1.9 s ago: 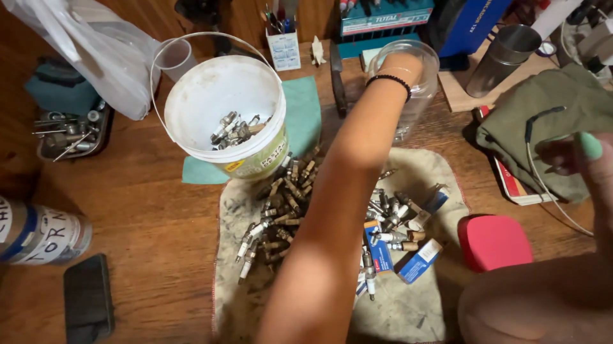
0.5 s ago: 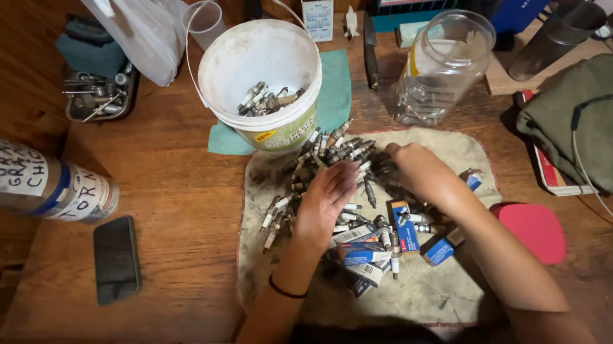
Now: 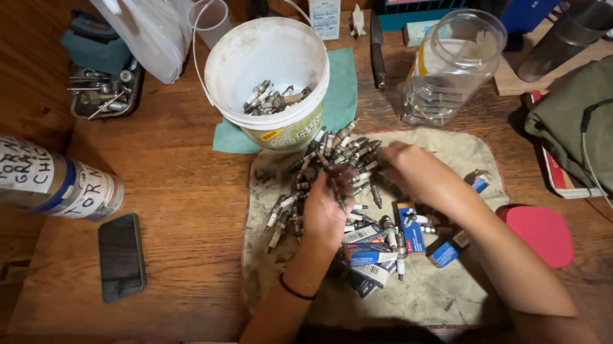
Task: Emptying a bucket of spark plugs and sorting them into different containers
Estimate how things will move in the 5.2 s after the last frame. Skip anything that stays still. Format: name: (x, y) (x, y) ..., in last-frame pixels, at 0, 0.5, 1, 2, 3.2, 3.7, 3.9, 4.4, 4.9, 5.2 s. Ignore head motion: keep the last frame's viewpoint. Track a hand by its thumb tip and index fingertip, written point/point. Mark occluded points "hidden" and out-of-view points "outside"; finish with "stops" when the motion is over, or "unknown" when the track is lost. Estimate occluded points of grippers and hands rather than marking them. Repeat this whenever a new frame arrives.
thin metal glow plug: (337, 194) (339, 205) (349, 206) (353, 205) hidden hidden hidden hidden hidden hidden
left hand: (323, 175)/(340, 170) (335, 177)/(345, 164) (323, 174)/(355, 164) (325, 173)/(362, 163) (427, 95)/(425, 120) (457, 60)/(457, 52) (469, 51)/(455, 55) (477, 37)/(487, 24) (333, 164)/(349, 149) (330, 173)/(349, 160)
right hand: (388, 178)/(382, 165) (373, 181)/(387, 180) (383, 187)/(382, 182) (394, 163)/(375, 151) (527, 112)/(513, 83) unknown

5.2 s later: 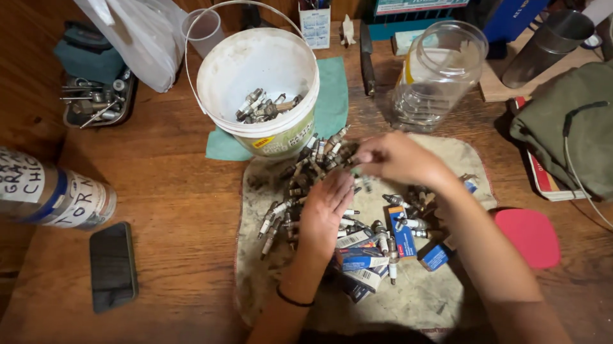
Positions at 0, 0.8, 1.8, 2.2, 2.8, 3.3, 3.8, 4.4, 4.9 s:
white and steel spark plug: (351, 164) (337, 211) (342, 207) (338, 206) (339, 204) (342, 208) hidden hidden hidden
slim spark plug: hidden hidden hidden hidden (369, 171) (345, 184) (339, 203) (343, 205) hidden
left hand: (318, 184)/(337, 170) (311, 181)/(362, 179) (316, 181)/(357, 178) (313, 182)/(353, 175) (321, 185)/(352, 178) (312, 185)/(346, 179) (314, 182)/(350, 172) (337, 190)/(347, 181) (378, 116)/(394, 97)
right hand: (362, 177)/(365, 174) (342, 188)/(340, 190) (375, 185)/(356, 187) (377, 182)/(374, 177) (367, 160)/(364, 157) (344, 195)/(346, 182) (353, 160)/(332, 140) (269, 104)/(268, 97) (493, 95)/(492, 83)

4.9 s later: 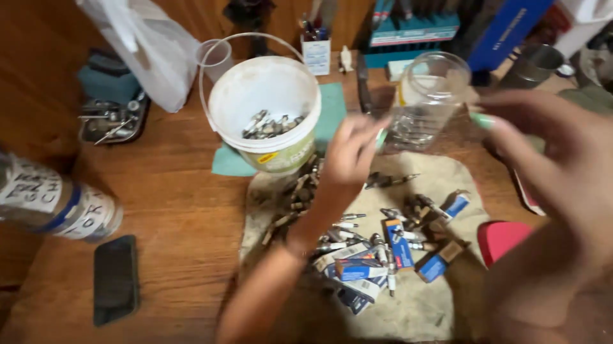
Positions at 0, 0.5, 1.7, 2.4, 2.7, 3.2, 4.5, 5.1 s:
narrow blue spark plug box: (361, 270) hidden (359, 252) (342, 206) stops
wide navy plug box: (359, 293) hidden (345, 285) (351, 277) stops
used spark plug: hidden hidden hidden hidden hidden hidden (344, 211) (324, 203)
left hand: (376, 138)/(390, 121) (430, 95)/(430, 97) (303, 222)/(313, 207) (308, 224)/(316, 207) (316, 185)/(342, 176) (315, 167)/(342, 159) (320, 181)/(347, 177) (304, 179)/(325, 194)
right hand: (474, 120)/(474, 110) outside/(609, 161) (348, 305)/(337, 282) (355, 243)/(354, 234) (348, 261)/(341, 242) (354, 249)/(346, 237) (355, 212)/(346, 213) (351, 222)/(347, 211)

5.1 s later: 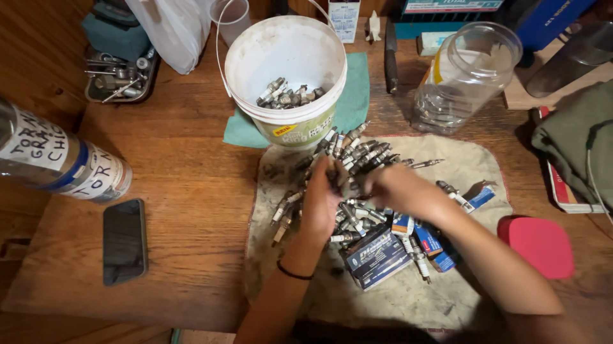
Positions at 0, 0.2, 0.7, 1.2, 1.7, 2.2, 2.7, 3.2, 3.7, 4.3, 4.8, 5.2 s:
used spark plug: (343, 182) (344, 183) (345, 187) (339, 182) (340, 181) (353, 189) hidden hidden hidden hidden hidden hidden
used spark plug: hidden hidden (371, 157) (346, 174) (348, 173) (363, 182) hidden hidden hidden hidden hidden hidden
used spark plug: hidden hidden hidden hidden (363, 203) (371, 177) hidden hidden hidden hidden hidden hidden
dark-tipped spark plug: hidden hidden hidden hidden hidden hidden hidden hidden hidden (345, 178) (329, 202) (326, 193)
left hand: (324, 154)/(345, 172) (323, 151)/(335, 181) (349, 161)/(363, 154) (327, 159)/(355, 152) (326, 155)/(359, 153) (344, 162)/(375, 161) (346, 127)/(352, 121) (278, 98)/(274, 100) (321, 133)/(328, 117) (325, 176)/(342, 167) (326, 172)/(340, 153) (317, 166)/(326, 144)
right hand: (368, 203)/(365, 191) (349, 226)/(355, 213) (374, 181)/(378, 167) (373, 245)/(357, 245) (364, 211)/(367, 210) (405, 139)/(402, 139) (530, 98)/(518, 104) (465, 132)/(460, 130) (349, 183)/(340, 180) (351, 165)/(342, 158) (349, 200)/(350, 192) (368, 179)/(366, 168)

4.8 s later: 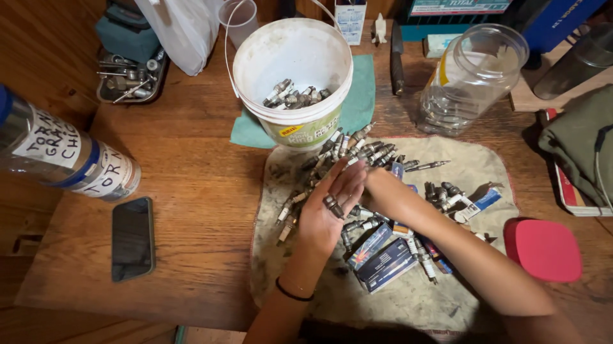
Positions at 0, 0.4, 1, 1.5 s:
dark-tipped spark plug: (333, 205) (330, 196) (336, 193) (333, 207)
white ceramic spark plug: hidden (363, 156) (340, 178) (338, 196)
left hand: (330, 176)/(345, 156) (321, 169)/(331, 148) (322, 165)/(335, 152) (324, 172)/(336, 152)
right hand: (354, 203)/(355, 195) (373, 183)/(371, 172) (377, 161)/(372, 150) (365, 176)/(358, 170)

